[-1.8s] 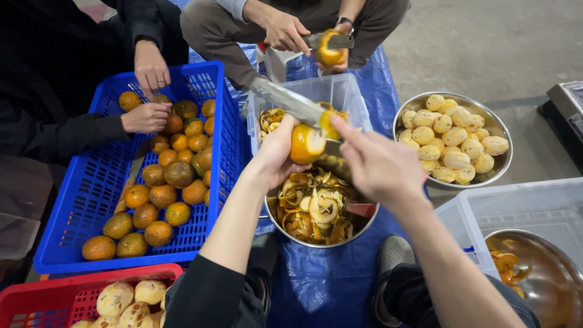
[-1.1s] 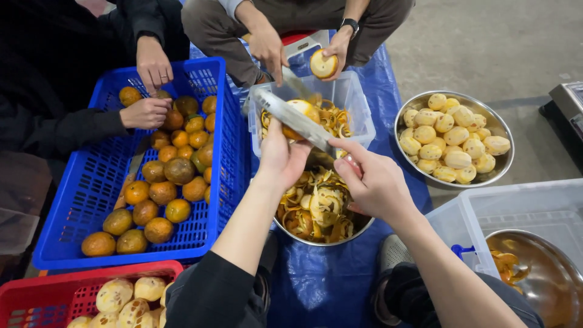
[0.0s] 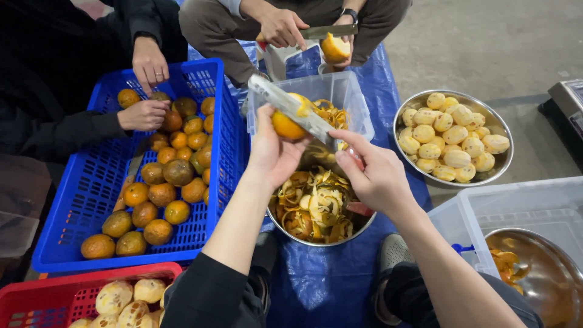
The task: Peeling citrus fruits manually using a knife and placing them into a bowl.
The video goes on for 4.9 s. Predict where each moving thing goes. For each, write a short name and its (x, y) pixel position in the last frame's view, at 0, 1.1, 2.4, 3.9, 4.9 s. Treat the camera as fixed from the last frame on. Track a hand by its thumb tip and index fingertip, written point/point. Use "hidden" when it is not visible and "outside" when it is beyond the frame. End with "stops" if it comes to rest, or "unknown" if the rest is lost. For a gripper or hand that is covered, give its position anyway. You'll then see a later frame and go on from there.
partly peeled orange: (291, 117) (289, 114) (288, 113) (292, 120) (275, 112)
long strip of orange peel: hidden hidden (277, 106) (278, 123) (262, 124)
left hand: (274, 97)/(293, 100) (268, 95)/(295, 102) (271, 98)/(289, 96) (272, 96)/(297, 104) (266, 99)/(281, 103)
right hand: (341, 154)/(332, 135) (347, 158)/(339, 137) (346, 158)/(337, 135) (353, 157)/(344, 134) (358, 158)/(350, 137)

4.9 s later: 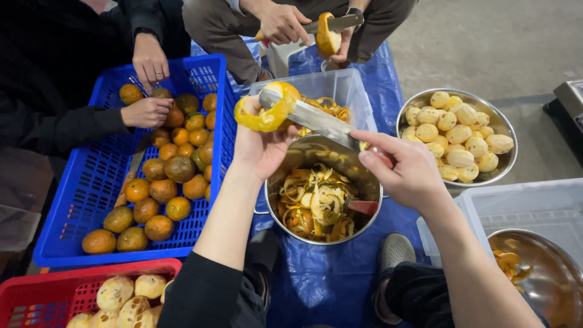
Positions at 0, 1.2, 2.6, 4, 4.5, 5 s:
partly peeled orange: (278, 108) (284, 109) (283, 108) (294, 104) stops
long strip of orange peel: (264, 120) (268, 124) (267, 128) (284, 145) (281, 152) (281, 153)
left hand: (269, 95)/(284, 99) (277, 103)/(290, 106) (267, 91)/(286, 99) (277, 92)/(298, 100) (277, 90)/(302, 105) (270, 88)/(298, 106)

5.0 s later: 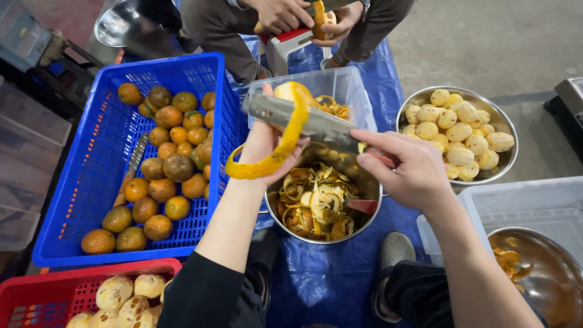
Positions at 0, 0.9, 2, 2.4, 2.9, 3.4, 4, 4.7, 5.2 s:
partly peeled orange: (291, 106) (291, 111) (283, 102) (292, 109) (296, 112) (296, 117) (298, 115) (300, 114) (293, 115)
long strip of orange peel: (280, 153) (277, 157) (275, 153) (282, 161) (289, 166) (293, 184) (296, 189) (298, 193) (298, 188)
left hand: (268, 87)/(296, 105) (271, 87)/(299, 106) (265, 90)/(289, 98) (276, 93)/(296, 101) (276, 92)/(302, 100) (281, 90)/(305, 93) (279, 94)/(302, 103) (282, 96)/(306, 99) (279, 94)/(297, 89)

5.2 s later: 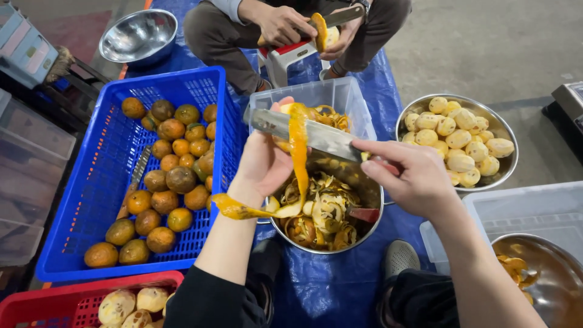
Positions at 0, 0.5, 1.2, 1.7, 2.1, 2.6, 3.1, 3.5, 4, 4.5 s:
long strip of orange peel: (299, 199) (306, 196) (302, 193) (308, 188) (309, 187) (314, 182) (310, 180) (317, 176) (316, 174) (312, 170)

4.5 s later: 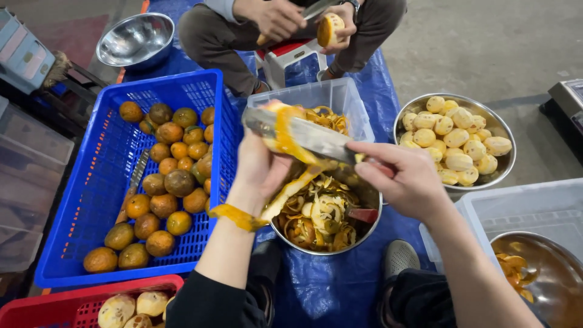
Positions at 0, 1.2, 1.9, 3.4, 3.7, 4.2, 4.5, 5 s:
large knife with red handle: (322, 141) (305, 131) (414, 81) (387, 232) (392, 249) (365, 208) (360, 265) (315, 266)
partly peeled orange: (282, 127) (310, 153) (286, 168) (288, 149) (286, 151) stops
long strip of orange peel: (310, 171) hidden (342, 168) (330, 261) (318, 259) (318, 259) (318, 259) (300, 252)
left hand: (267, 108)/(285, 106) (303, 127)/(317, 123) (297, 162)/(291, 167) (271, 129)/(300, 138) (270, 130)/(298, 139) (266, 128)/(297, 137) stops
right hand: (358, 166)/(350, 147) (340, 163)/(329, 132) (421, 105)/(421, 73) (415, 240)/(399, 233) (414, 260)/(403, 247) (382, 222)/(372, 212) (385, 266)/(367, 262) (354, 279)/(328, 273)

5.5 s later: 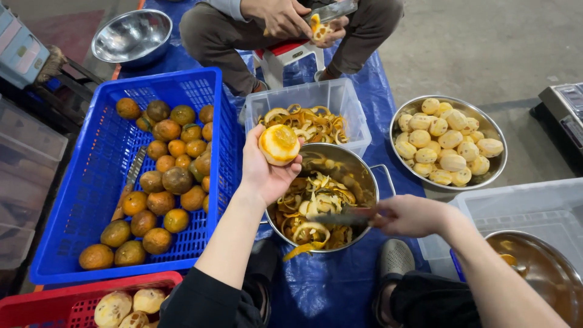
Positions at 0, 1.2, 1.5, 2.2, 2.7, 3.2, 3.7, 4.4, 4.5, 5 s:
large knife with red handle: (353, 219) (349, 211) (321, 221) (331, 180) (349, 129) (350, 129) (349, 124) (299, 152) (302, 154) (313, 162)
partly peeled orange: (279, 145) (275, 143) (274, 143) (274, 142) (292, 181) (289, 200) (295, 182) (300, 141) (295, 139) (291, 141)
long strip of orange peel: (302, 247) (292, 210) (289, 211) (289, 211) (289, 211) hidden hidden hidden hidden hidden
left hand: (264, 124)/(295, 134) (258, 124)/(291, 133) (257, 123)/(290, 132) (256, 122)/(290, 132) (297, 155)/(298, 170) (299, 182)/(285, 192) (303, 160)/(298, 174) (282, 125)/(308, 135) (278, 124)/(303, 132) (275, 123)/(297, 130)
right hand: (380, 231)/(368, 216) (355, 210)/(351, 203) (339, 223)/(327, 216) (341, 186)/(336, 179) (369, 149)/(358, 143) (371, 150)/(358, 144) (373, 147)/(363, 139) (331, 178)/(327, 156) (333, 181)/(328, 160) (343, 184)/(338, 166)

